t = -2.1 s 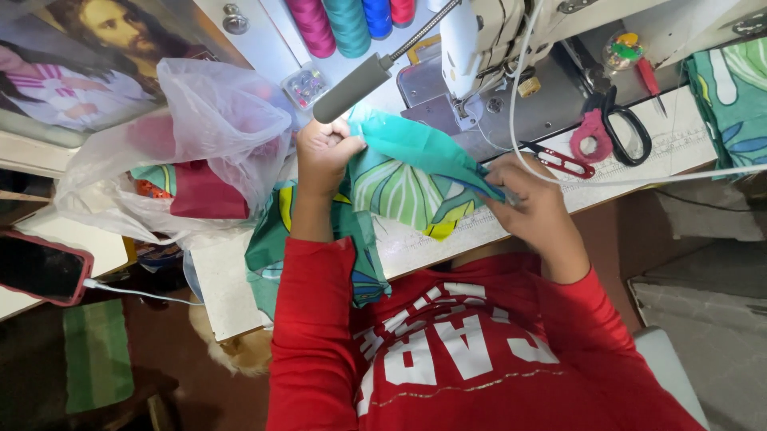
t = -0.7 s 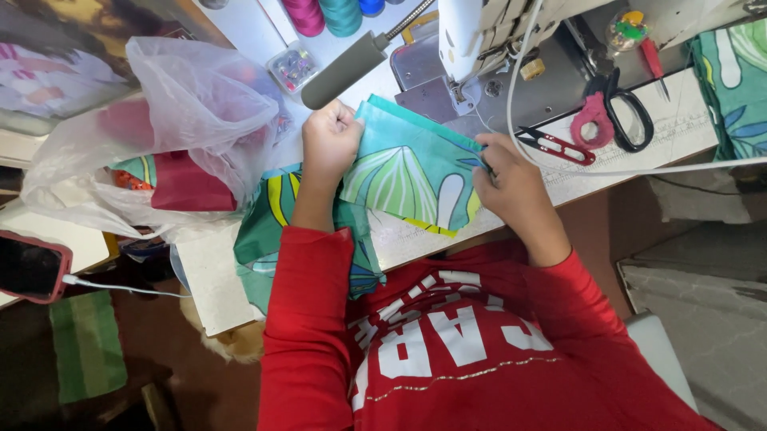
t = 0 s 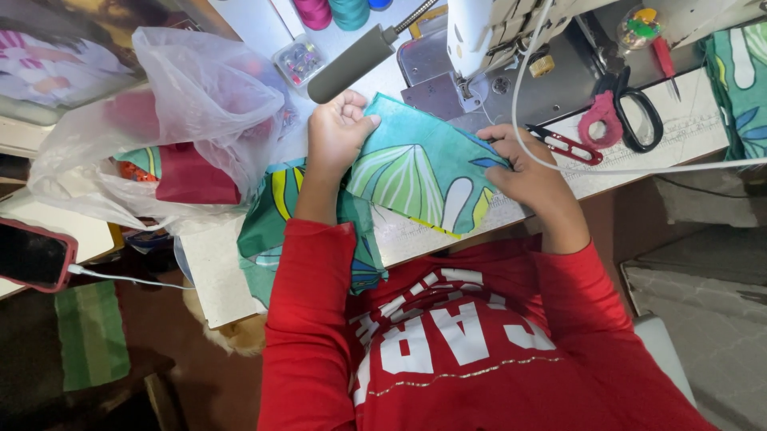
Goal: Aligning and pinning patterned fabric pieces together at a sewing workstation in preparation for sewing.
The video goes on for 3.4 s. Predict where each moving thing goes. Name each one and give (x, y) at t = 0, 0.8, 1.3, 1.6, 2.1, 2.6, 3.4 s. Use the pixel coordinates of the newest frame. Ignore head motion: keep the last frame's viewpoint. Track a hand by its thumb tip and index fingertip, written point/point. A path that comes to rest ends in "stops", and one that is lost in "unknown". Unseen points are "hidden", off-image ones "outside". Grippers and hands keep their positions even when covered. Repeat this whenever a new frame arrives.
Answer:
teal leaf-print fabric piece: (422, 168) (417, 166) (414, 167) (417, 168) (432, 181) (460, 187) (474, 185)
left hand: (376, 118)/(366, 109) (370, 114)/(364, 104) (365, 114)/(365, 109) (368, 116)/(367, 109) (389, 114)/(394, 106) (440, 110)/(444, 95) (454, 108)/(464, 104)
right hand: (495, 175)/(482, 165) (487, 156)/(498, 161) (478, 173)/(489, 151) (448, 239)/(442, 209) (477, 139)/(477, 111) (489, 109)/(480, 83) (475, 99)/(483, 91)

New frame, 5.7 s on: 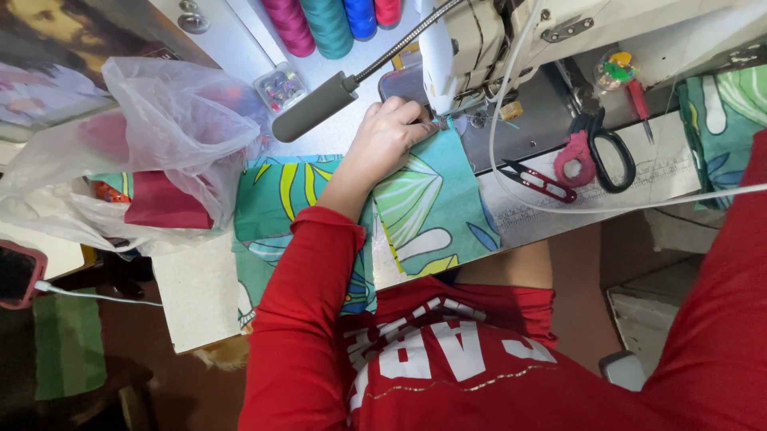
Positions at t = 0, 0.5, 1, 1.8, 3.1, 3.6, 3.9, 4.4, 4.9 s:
smartphone in red case: (16, 274) (16, 274) outside outside outside (7, 266) stops
left hand: (422, 129)/(428, 133) (414, 172)/(418, 173) outside outside outside outside outside (377, 238)/(377, 200) (367, 214)/(366, 177)

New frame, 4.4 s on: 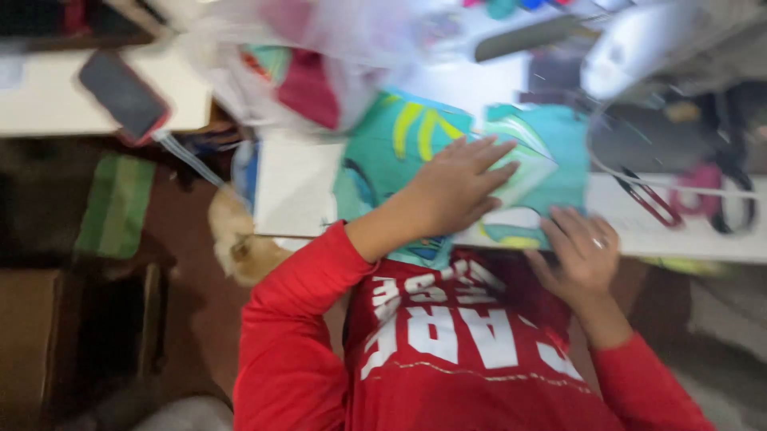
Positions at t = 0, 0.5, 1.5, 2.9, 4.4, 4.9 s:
teal leaf-print fabric piece: (537, 174) (546, 192) (538, 180) (539, 185) (553, 192) (549, 190)
left hand: (492, 202)/(514, 167) (483, 181)/(500, 146) (513, 112)/(503, 116) (512, 119)/(508, 117) (576, 224)/(594, 159) (573, 226)/(591, 162)
right hand: (524, 251)/(539, 223) (593, 260)/(595, 239) (598, 244)/(597, 238) (587, 250)/(578, 251) outside outside

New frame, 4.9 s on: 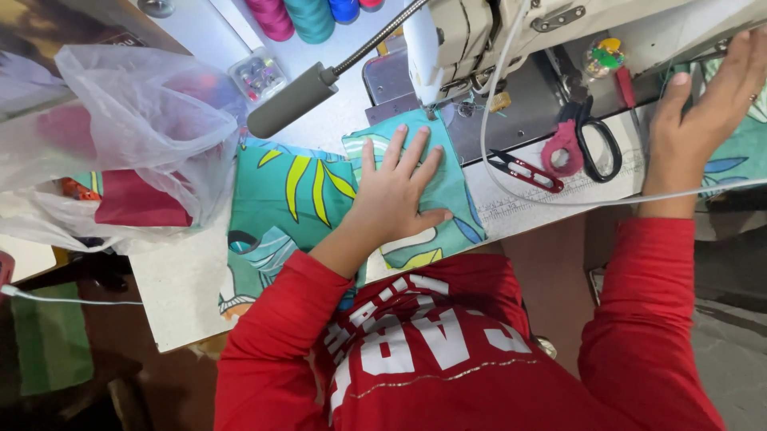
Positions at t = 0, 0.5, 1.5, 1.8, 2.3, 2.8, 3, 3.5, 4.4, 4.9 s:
teal leaf-print fabric piece: (419, 186) (421, 183) (418, 185) (416, 189) (415, 187) (414, 188) (414, 187) (412, 176) (392, 139) (392, 134)
left hand: (451, 216)/(440, 149) (451, 214)/(440, 146) (453, 214)/(441, 148) (450, 211)/(442, 153) (452, 221)/(450, 160) (448, 224)/(445, 162) (449, 226)/(445, 162) (446, 213)/(439, 148) (433, 186)/(427, 128) (440, 194)/(426, 130)
right hand: (684, 74)/(744, 31) (692, 74)/(735, 38) (709, 105)/(746, 66) (499, 244)/(499, 229) (478, 229)/(473, 232) (475, 248)/(473, 240) (474, 248)/(474, 241) (468, 240)/(471, 230) (453, 211)/(454, 196) (453, 210)/(453, 192)

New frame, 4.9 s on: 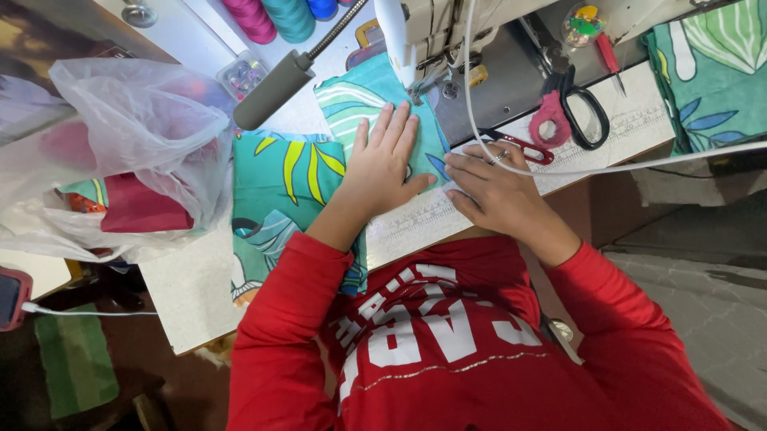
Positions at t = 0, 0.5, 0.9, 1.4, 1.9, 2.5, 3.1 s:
teal leaf-print fabric piece: (381, 123) (375, 113) (369, 91) (357, 73) (364, 64) (358, 60) (349, 60)
left hand: (435, 179)/(415, 117) (429, 166)/(408, 103) (422, 152)/(400, 82) (416, 128)/(397, 70) (411, 122)/(393, 64) (408, 115)/(388, 57) (404, 106)/(385, 51)
right hand: (448, 192)/(446, 174) (445, 180)/(442, 158) (438, 165)/(436, 139) (429, 150)/(426, 117) (698, 24)/outside (672, 21)/outside (693, 20)/(678, 23)

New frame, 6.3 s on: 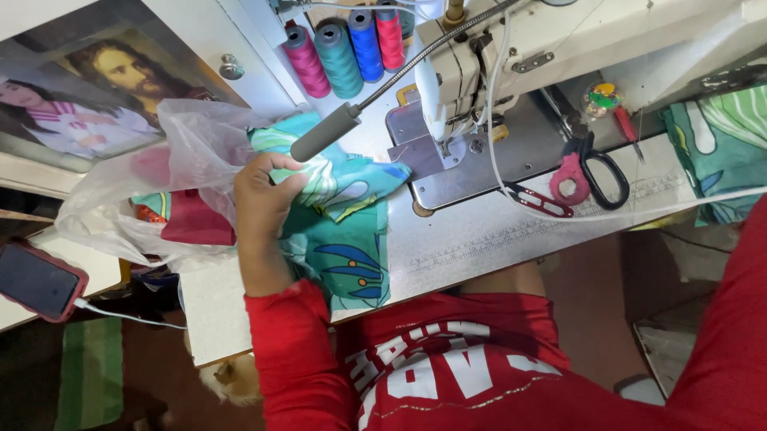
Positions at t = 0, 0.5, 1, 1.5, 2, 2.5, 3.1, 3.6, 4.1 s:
teal leaf-print fabric piece: (333, 171) (332, 185) (333, 196) (340, 195) (337, 198) (338, 197) (340, 214) stops
red thread snips: (538, 200) (529, 199) (527, 210) (525, 215) (462, 197) (431, 188) (536, 171) stops
left hand: (301, 172)/(296, 160) (318, 218)/(313, 206) (319, 225)/(323, 182) (322, 226)/(306, 151) (320, 225)/(308, 150) (317, 219)/(308, 150) (303, 206)/(318, 163) (305, 199)/(315, 161) (308, 189)/(300, 153)

